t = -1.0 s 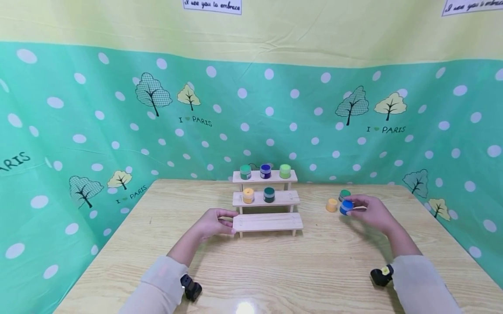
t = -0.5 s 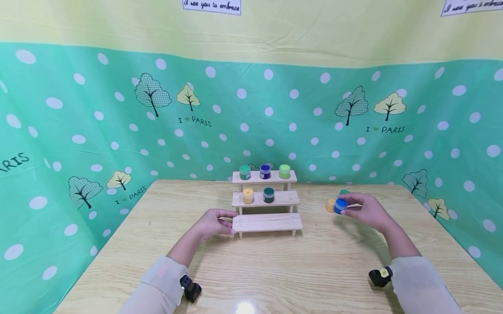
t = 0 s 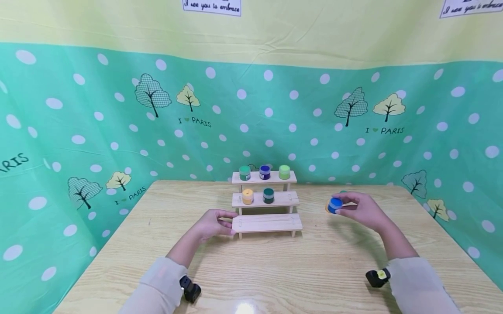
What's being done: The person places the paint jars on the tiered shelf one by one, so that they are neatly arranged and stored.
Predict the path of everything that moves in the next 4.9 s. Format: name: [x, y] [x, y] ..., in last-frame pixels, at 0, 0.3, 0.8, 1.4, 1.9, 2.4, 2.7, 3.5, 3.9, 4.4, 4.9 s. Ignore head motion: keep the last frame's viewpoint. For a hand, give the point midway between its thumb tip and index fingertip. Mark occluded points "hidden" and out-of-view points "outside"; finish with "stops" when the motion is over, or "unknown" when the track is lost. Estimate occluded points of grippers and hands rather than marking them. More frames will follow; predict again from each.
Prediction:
blue paint jar: [335, 206] [331, 205] [323, 201] [308, 197] [296, 195] [291, 195] stops
right hand: [334, 206] [330, 205] [321, 202] [306, 197] [294, 194] [288, 194] [287, 194] [295, 193] [305, 192] [315, 195] [329, 198]

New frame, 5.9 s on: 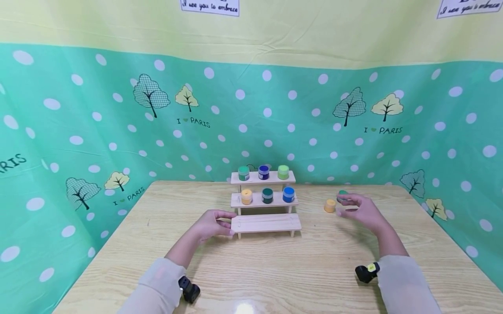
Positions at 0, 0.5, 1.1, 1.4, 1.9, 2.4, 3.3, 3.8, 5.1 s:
yellow-orange paint jar: [330, 206] [330, 206] [330, 206] [329, 207] [329, 209] [328, 207] [322, 206] [314, 207] [289, 213]
right hand: [337, 205] [331, 207] [329, 207] [328, 207] [327, 208] [326, 206] [320, 206] [312, 207] [286, 213]

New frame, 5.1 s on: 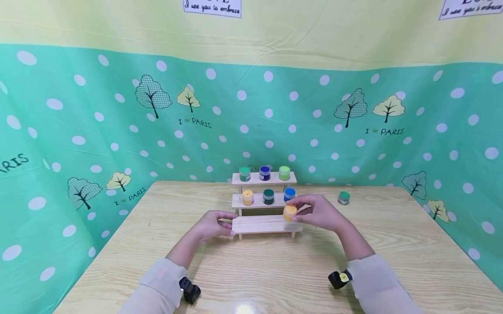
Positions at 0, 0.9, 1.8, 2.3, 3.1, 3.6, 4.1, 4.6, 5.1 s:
yellow-orange paint jar: [290, 214] [271, 217] [261, 222] stops
right hand: [287, 213] [268, 217] [257, 223] [257, 222] [269, 219] [281, 218] [295, 215] [306, 217] [317, 213]

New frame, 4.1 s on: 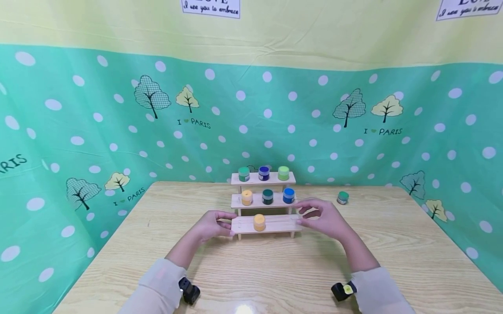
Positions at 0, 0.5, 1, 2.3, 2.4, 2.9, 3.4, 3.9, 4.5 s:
right hand: [294, 215] [305, 217] [316, 212] [343, 202] [344, 202] [346, 201] [344, 198] [342, 198] [339, 199]

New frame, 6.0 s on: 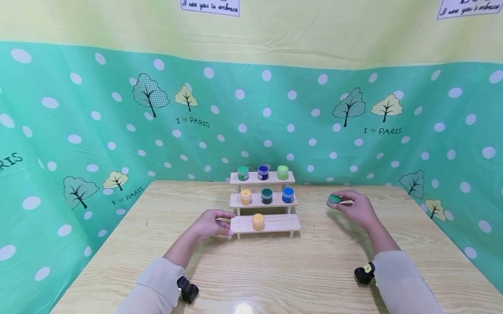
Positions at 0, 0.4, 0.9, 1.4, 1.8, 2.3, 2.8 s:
green paint jar: [333, 201] [330, 201] [324, 206] [316, 209] [308, 212] [293, 214] [285, 220]
right hand: [331, 201] [328, 203] [321, 206] [313, 210] [304, 214] [291, 215] [282, 219]

